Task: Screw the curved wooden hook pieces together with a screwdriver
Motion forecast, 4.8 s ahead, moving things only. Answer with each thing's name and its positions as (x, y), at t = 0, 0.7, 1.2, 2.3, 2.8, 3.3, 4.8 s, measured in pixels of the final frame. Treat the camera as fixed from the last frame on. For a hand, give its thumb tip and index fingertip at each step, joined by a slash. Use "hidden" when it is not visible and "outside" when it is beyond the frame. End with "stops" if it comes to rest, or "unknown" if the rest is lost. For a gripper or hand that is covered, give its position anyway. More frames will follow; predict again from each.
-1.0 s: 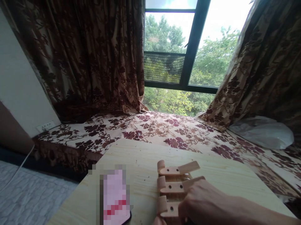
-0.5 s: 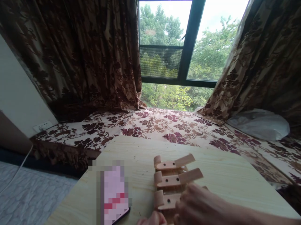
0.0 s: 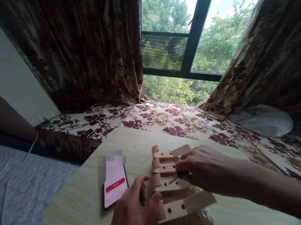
wooden rack with four curved hooks: (177, 185) (173, 183) (173, 185) (172, 185) (173, 185) (173, 185) (172, 180)
small black-handled screwdriver: (180, 175) (168, 179) hidden (169, 176) hidden hidden hidden
left hand: (155, 192)/(149, 180) (156, 186)/(158, 176) (157, 187)/(159, 179) (154, 191)/(155, 181) unknown
right hand: (188, 176)/(188, 182) (174, 177)/(175, 182) (170, 185)/(178, 194) (174, 175)/(171, 177) (163, 186)/(168, 185) (168, 189)/(177, 196) (187, 179)/(187, 189)

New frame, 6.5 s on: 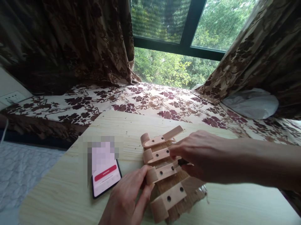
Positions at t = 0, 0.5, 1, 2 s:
small black-handled screwdriver: (182, 162) (181, 160) (182, 158) (183, 155)
right hand: (186, 163)/(184, 166) (190, 160)/(193, 167) (184, 167)/(188, 172) (189, 161)/(192, 166)

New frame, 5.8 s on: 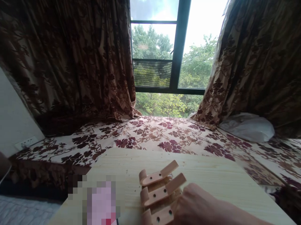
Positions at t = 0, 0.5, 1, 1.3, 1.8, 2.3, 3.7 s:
small black-handled screwdriver: hidden outside outside outside outside (191, 222) outside
right hand: (173, 212)/(179, 222) outside outside outside outside (187, 221)/outside outside

